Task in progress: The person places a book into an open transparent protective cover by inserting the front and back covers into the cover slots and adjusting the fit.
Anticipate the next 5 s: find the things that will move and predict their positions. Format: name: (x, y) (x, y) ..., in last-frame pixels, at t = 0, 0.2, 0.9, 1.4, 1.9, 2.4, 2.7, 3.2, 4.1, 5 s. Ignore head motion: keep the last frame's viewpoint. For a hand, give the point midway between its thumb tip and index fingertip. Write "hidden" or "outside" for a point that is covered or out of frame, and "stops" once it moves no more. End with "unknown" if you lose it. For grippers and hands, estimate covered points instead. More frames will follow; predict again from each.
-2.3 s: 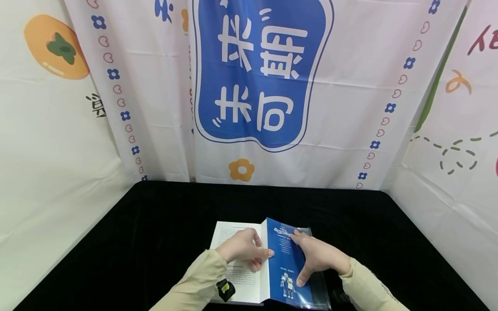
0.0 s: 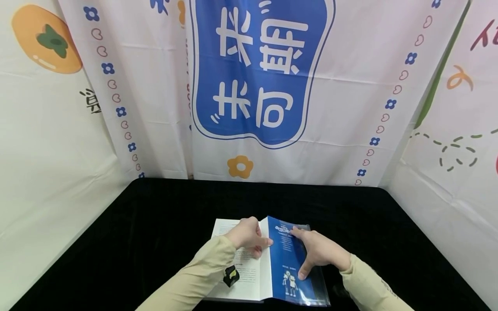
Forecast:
transparent book cover: (314, 282) (315, 281) (312, 279) (311, 278) (310, 277) (309, 276) (310, 276) (309, 276) stops

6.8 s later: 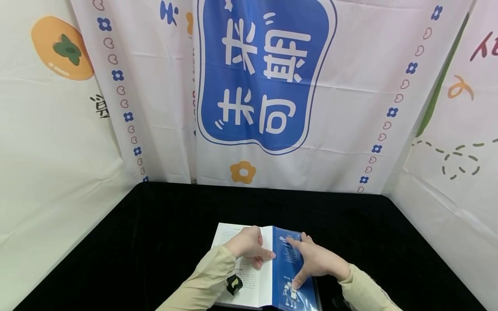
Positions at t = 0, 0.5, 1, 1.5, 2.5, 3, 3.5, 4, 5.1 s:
transparent book cover: hidden (306, 280) (306, 280) (306, 280) (302, 271) (301, 267) (299, 265) (297, 263) (283, 258)
left hand: (261, 253) (261, 254) (261, 254) (262, 255) (261, 256) (261, 255) (261, 254) (262, 253) (275, 242)

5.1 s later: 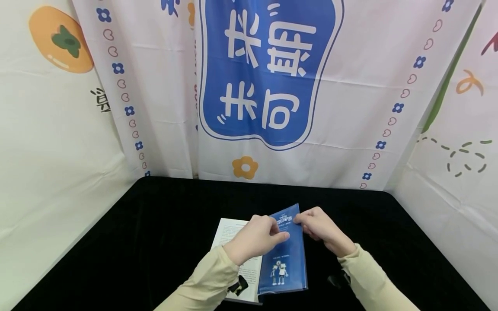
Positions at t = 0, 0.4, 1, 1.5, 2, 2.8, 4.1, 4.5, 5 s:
blue paperback book: (261, 259) (257, 259) (251, 259) (248, 258) (247, 258) (246, 258) (240, 261) (239, 258) (237, 256)
transparent book cover: (286, 254) (279, 253) (271, 257) (268, 257) (265, 259) (263, 261) (253, 260) (247, 257) (242, 254)
left hand: (277, 238) (276, 235) (272, 234) (271, 235) (271, 239) (266, 240) (246, 236) (234, 238) (224, 240)
right hand: (293, 225) (285, 222) (279, 222) (276, 223) (271, 224) (271, 223) (269, 225) (266, 233) (260, 241)

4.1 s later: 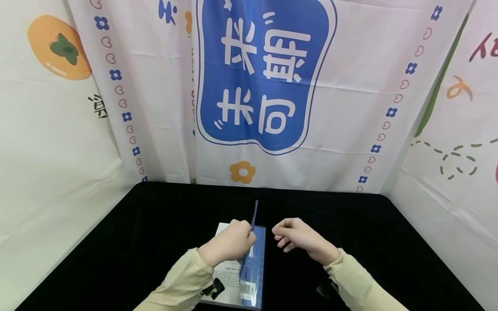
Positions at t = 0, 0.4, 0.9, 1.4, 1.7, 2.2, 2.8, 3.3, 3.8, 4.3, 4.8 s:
transparent book cover: (251, 265) (245, 262) (240, 260) (237, 260) (236, 259) (238, 260) (241, 261) stops
left hand: (243, 241) (231, 243) (222, 245) (218, 247) (217, 248) (218, 252) (219, 256) (217, 258) (216, 257) (216, 257) (214, 253)
right hand: (266, 230) (264, 238) (258, 245) (256, 247) (256, 247) (257, 246) (266, 241) (266, 240) (274, 243) stops

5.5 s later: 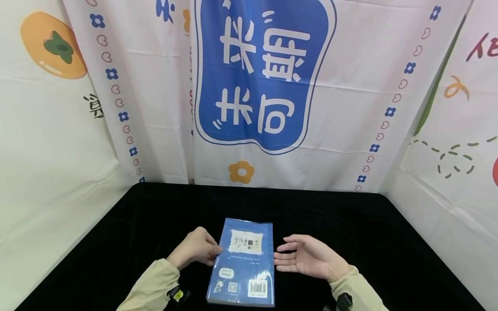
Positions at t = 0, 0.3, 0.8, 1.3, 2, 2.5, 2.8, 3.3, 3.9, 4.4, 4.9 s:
blue paperback book: (244, 262) (246, 261) (252, 260) (255, 261) (259, 247) (257, 245) (258, 245) stops
transparent book cover: (244, 262) (246, 261) (252, 260) (255, 261) (259, 247) (257, 245) (258, 245) stops
left hand: (215, 252) (217, 253) (221, 254) (225, 255) (228, 235) (239, 235) stops
right hand: (275, 243) (273, 243) (271, 242) (266, 247) (271, 238) (270, 232) stops

